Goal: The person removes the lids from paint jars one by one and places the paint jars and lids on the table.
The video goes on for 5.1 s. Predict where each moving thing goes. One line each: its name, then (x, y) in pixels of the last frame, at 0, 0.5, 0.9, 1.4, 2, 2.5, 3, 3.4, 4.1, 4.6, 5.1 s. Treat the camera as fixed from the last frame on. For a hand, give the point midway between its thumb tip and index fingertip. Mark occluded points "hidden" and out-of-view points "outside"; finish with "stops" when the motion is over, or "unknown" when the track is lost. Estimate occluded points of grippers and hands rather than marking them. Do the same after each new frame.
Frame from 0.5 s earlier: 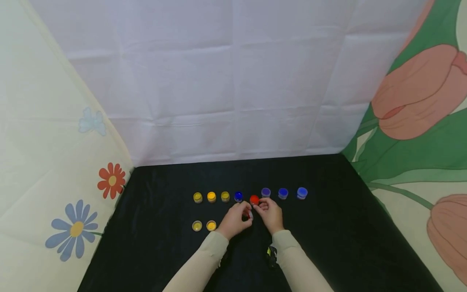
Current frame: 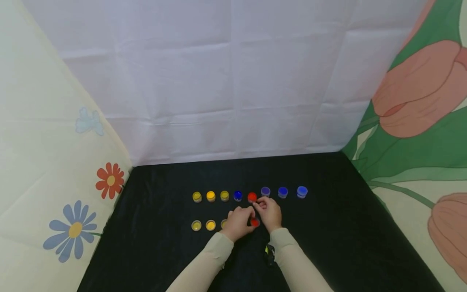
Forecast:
purple paint jar: (266, 193) (266, 193) (266, 193) (266, 193) (266, 193) (266, 193) (266, 197) (266, 202) stops
purple paint jar lid: (266, 191) (266, 191) (266, 191) (266, 191) (266, 191) (266, 191) (266, 193) (267, 199) stops
left hand: (264, 225) (264, 224) (264, 224) (265, 223) (272, 206) (272, 200) (273, 201) (273, 204) (275, 200) stops
right hand: (265, 204) (265, 203) (265, 202) (267, 203) (282, 200) (283, 199) (283, 199) (282, 202) (280, 205) stops

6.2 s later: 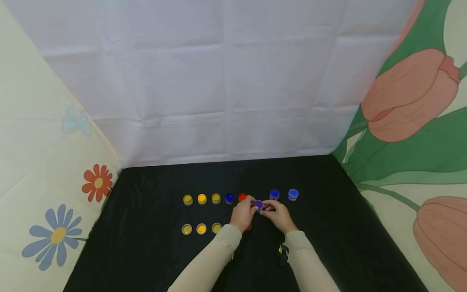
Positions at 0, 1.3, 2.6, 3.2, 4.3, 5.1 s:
purple paint jar lid: (258, 204) (259, 204) (258, 203) (258, 202) (258, 202) (257, 213)
left hand: (266, 205) (266, 206) (267, 205) (267, 204) (270, 202) (270, 214)

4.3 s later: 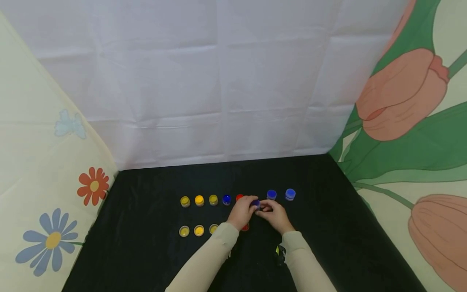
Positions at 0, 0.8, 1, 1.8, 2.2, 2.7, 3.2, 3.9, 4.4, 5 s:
purple paint jar lid: (255, 203) (254, 213) (255, 216) (261, 223) (261, 223) (261, 223) (261, 223) hidden hidden hidden
left hand: (267, 202) (267, 214) (269, 216) (270, 224) (269, 225) (269, 225) (271, 223) (281, 203) stops
right hand: (268, 208) (269, 204) (269, 203) (269, 204) (269, 203) (269, 204) (272, 205) (289, 202) stops

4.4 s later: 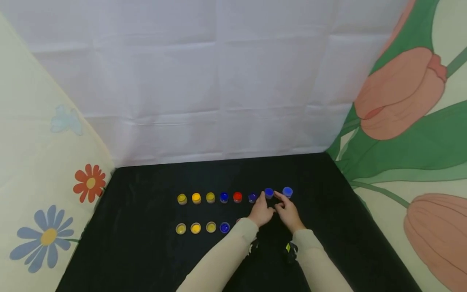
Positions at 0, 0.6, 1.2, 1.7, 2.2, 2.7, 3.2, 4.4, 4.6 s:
dark blue paint jar: (269, 194) (270, 197) (269, 202) stops

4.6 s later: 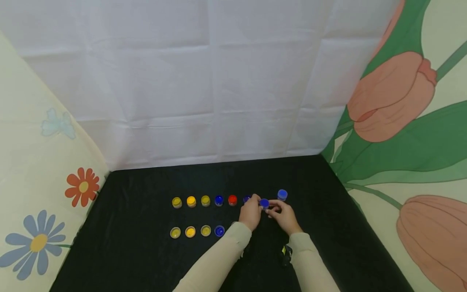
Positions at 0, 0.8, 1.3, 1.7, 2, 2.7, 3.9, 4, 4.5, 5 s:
dark blue paint jar lid: (265, 203) (264, 202) (264, 202) (264, 200) (265, 200) (265, 201) (261, 210) (261, 213) (268, 225) (270, 226)
left hand: (272, 203) (272, 203) (273, 202) (273, 202) (275, 200) (276, 202) (275, 210) (275, 214) (278, 227) (279, 227)

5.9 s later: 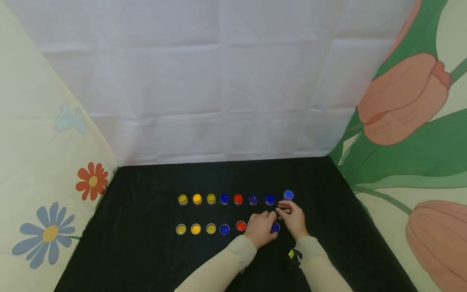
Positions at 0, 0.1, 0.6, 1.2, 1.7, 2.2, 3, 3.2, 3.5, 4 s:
light blue paint jar: (288, 196) (288, 196) (288, 197) (287, 198) (290, 207) (291, 212) stops
light blue paint jar lid: (289, 194) (289, 194) (289, 194) (287, 194) (291, 204) (291, 211) stops
left hand: (286, 228) (288, 227) (297, 206) (298, 202) (299, 207) stops
right hand: (287, 206) (291, 207) (305, 202) (303, 201) (304, 207) (304, 214) stops

